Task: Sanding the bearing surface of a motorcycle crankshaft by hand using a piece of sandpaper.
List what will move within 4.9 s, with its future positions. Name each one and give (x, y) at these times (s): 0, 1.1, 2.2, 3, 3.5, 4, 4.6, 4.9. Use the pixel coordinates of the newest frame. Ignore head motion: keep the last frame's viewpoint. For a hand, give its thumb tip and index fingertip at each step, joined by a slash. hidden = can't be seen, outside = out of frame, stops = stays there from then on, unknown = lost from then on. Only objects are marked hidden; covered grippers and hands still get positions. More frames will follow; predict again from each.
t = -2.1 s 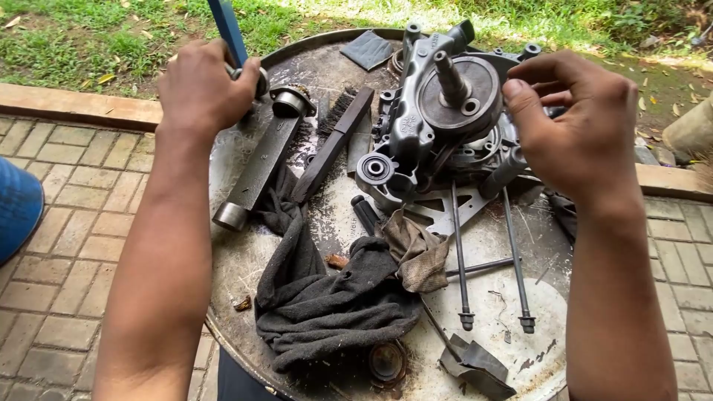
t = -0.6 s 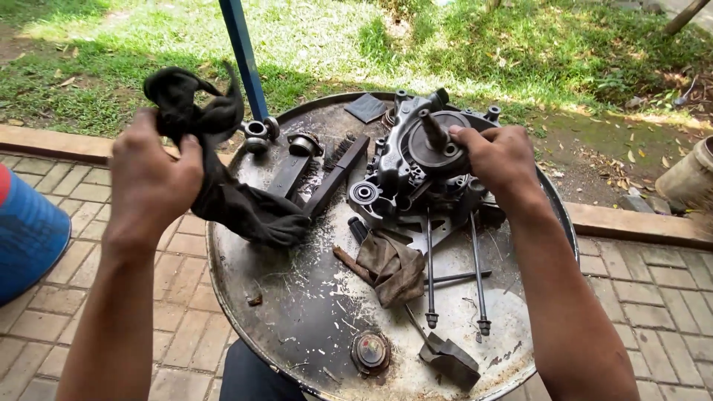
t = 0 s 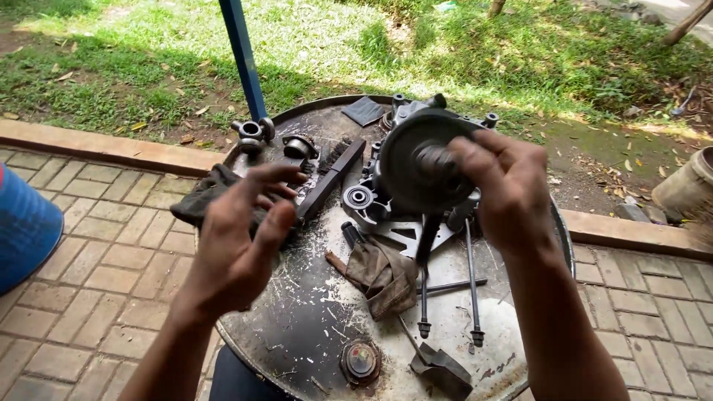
steel crankshaft: (429, 164) (306, 290) (300, 298) (319, 304) (326, 304) (325, 301) (322, 302) (308, 310)
dark folded sandpaper piece: (441, 372) (441, 372) (352, 266) (301, 267) (329, 265) (351, 225) (340, 257) (340, 257)
left hand: (287, 209)/(306, 181) (302, 327)/(306, 264) (287, 330)/(290, 270) (301, 339)/(303, 291) (304, 337)/(296, 303) (303, 338)/(298, 300) (307, 335)/(296, 295) (294, 346)/(280, 308)
right hand: (460, 149)/(443, 149) (338, 334)/(320, 268) (336, 281)/(316, 252) (305, 268)/(299, 264) (333, 269)/(332, 270) (373, 242)/(356, 211) (366, 203)/(365, 195) (341, 197)/(347, 207)

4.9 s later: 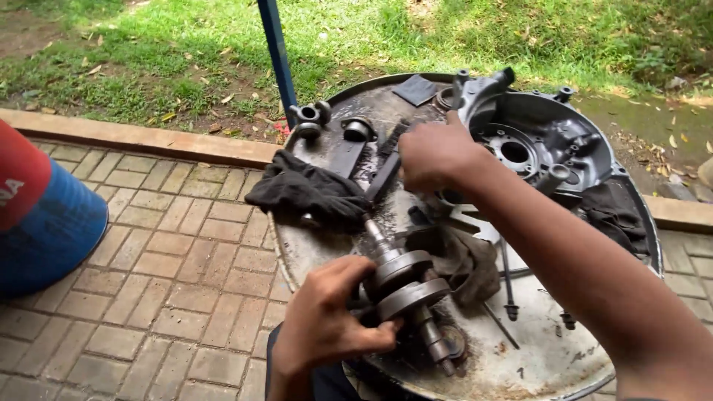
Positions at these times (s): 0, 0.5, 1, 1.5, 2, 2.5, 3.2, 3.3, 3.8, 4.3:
steel crankshaft: (405, 286) (389, 285) (400, 283) (407, 286) (408, 280) (410, 279) (410, 287) (409, 281) stops
gray sandpaper strip: hidden hidden (368, 180) (393, 250) (397, 242) (404, 249) (393, 272) (404, 244) (388, 286) (404, 247)
dark wire brush: (388, 167) (373, 155) (412, 153) stops
left hand: (392, 322)/(374, 285) (374, 325)/(346, 293) (386, 324)/(363, 285) (395, 324)/(393, 257) (416, 313)/(381, 279) (422, 316)/(383, 276) (422, 321)/(381, 282) (419, 321)/(374, 285) (419, 319)/(378, 283) (414, 323)/(372, 285)
right hand: (417, 169)/(423, 179) (391, 161)/(394, 160) (406, 176)/(413, 178) (453, 258)/(413, 244) (454, 280)/(413, 230) (463, 283)/(416, 232) (461, 283)/(408, 241) (467, 298)/(419, 230) (451, 303)/(404, 249) (465, 306)/(419, 228)

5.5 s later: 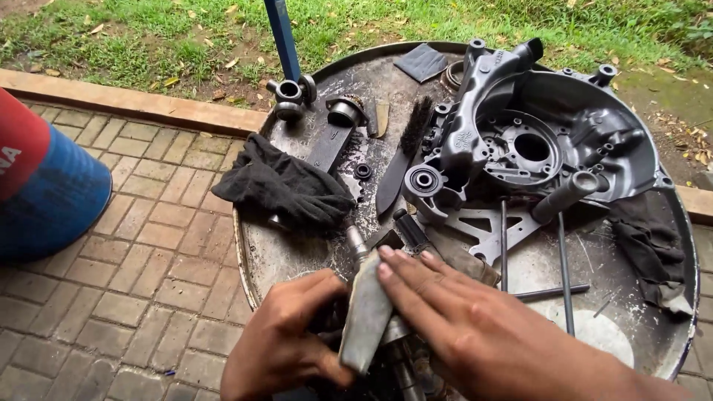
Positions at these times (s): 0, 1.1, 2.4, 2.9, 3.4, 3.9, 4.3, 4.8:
steel crankshaft: (384, 325) (375, 325) (402, 306) stops
gray sandpaper strip: (367, 314) (405, 310) (478, 165) (462, 159) (470, 156) (475, 159) (461, 156) (458, 245)
left hand: (353, 388)/(349, 308) (374, 387)/(338, 324) (502, 181)/(459, 184) (508, 177)/(464, 183) (518, 159)/(468, 177) (518, 159)/(466, 173) (501, 158)/(440, 167) (437, 95)/(409, 123)
right hand: (436, 328)/(378, 271) (410, 356)/(415, 312) (486, 192)/(465, 200) (469, 192)/(482, 218) (476, 191)/(495, 226) (479, 186)/(507, 218) (464, 198)/(484, 220) (432, 247)/(434, 241)

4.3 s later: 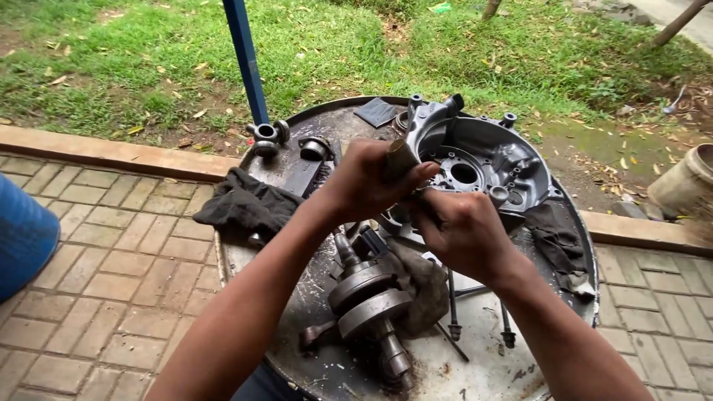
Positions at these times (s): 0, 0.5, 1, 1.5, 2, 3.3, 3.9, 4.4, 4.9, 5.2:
steel crankshaft: (369, 301) (369, 301) (369, 301) (369, 301) (359, 312) (355, 311) (350, 323) (346, 321) stops
gray sandpaper strip: (405, 174) (406, 235) (392, 222) (391, 220) hidden hidden hidden (344, 308) (349, 313) (350, 309)
curled gray sandpaper piece: hidden (361, 130) (349, 154) (338, 177) (327, 197) stops
left hand: (432, 172)/(391, 182) (386, 131)/(366, 152) (368, 145)/(360, 134) (355, 145)/(347, 150) (363, 343)/(339, 294) (387, 339)/(338, 320) (383, 336)/(330, 301) (375, 333)/(329, 280) (386, 353)/(330, 292) (382, 341)/(331, 290)
right hand: (411, 207)/(428, 223) (387, 237)/(389, 235) (383, 232)/(372, 222) (383, 232)/(371, 217) (355, 291)/(342, 262) (339, 297)/(321, 292) (356, 326)/(319, 311) (359, 310)/(328, 282) (349, 307)/(324, 282) (346, 294)/(324, 276)

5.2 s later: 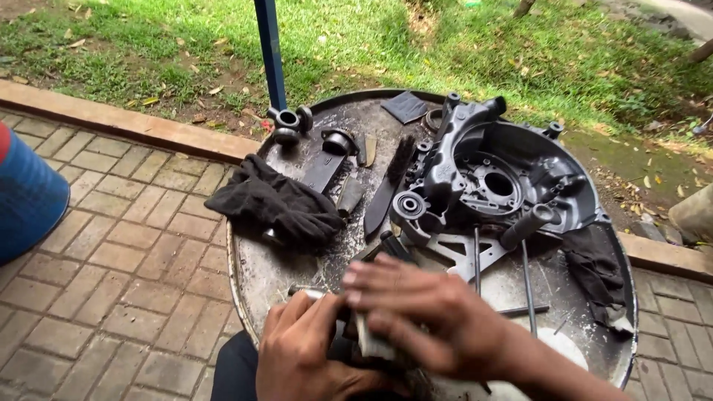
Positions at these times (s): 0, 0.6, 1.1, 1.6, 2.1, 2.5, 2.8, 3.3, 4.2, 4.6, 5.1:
steel crankshaft: (356, 334) (354, 340) (363, 341) (358, 343) (351, 346) (356, 346) (359, 342) (353, 340) (386, 324) stops
gray sandpaper strip: (375, 338) (368, 349) (375, 320) (373, 330) (369, 366) (375, 339) (378, 332) (383, 359) (377, 281) (390, 257) (413, 299)
left hand: (403, 371)/(350, 306) (395, 368)/(345, 312) (402, 387)/(351, 303) (392, 369)/(352, 301) (382, 355)/(346, 323) (408, 380)/(355, 304) (412, 375)/(352, 299) (407, 391)/(350, 310) (389, 360)/(342, 299) (386, 365)/(351, 298) (387, 368)/(348, 303)
right hand: (373, 321)/(348, 296) (380, 360)/(347, 312) outside/(364, 279) (383, 380)/(358, 287) (376, 357)/(349, 332) (376, 315)/(357, 295) (379, 303)/(362, 293) (367, 341)/(352, 325) (392, 281)/(362, 270) (395, 263)/(368, 250) (382, 302)/(385, 290)

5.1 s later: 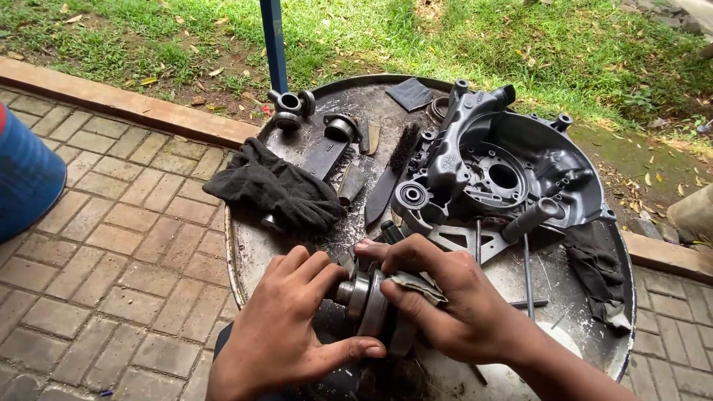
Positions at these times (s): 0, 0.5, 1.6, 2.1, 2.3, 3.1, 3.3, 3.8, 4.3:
steel crankshaft: (384, 309) (377, 306) (368, 312) (376, 310) (366, 325) (381, 307) (376, 324) (381, 315) (384, 311)
gray sandpaper strip: (417, 286) (387, 285) hidden hidden hidden hidden hidden hidden hidden
left hand: (388, 354)/(349, 289) (388, 350)/(348, 288) (378, 362)/(352, 285) (383, 355)/(358, 272) (379, 357)/(350, 296) (390, 351)/(360, 286) (384, 345)/(357, 295) (389, 344)/(356, 296) (393, 344)/(351, 300)
right hand: (385, 288)/(388, 277) (380, 292)/(355, 248) (390, 313)/(345, 280) (389, 291)/(349, 259) (388, 330)/(342, 299) (387, 302)/(357, 257) (387, 330)/(349, 290) (382, 316)/(347, 285) (395, 306)/(357, 273)

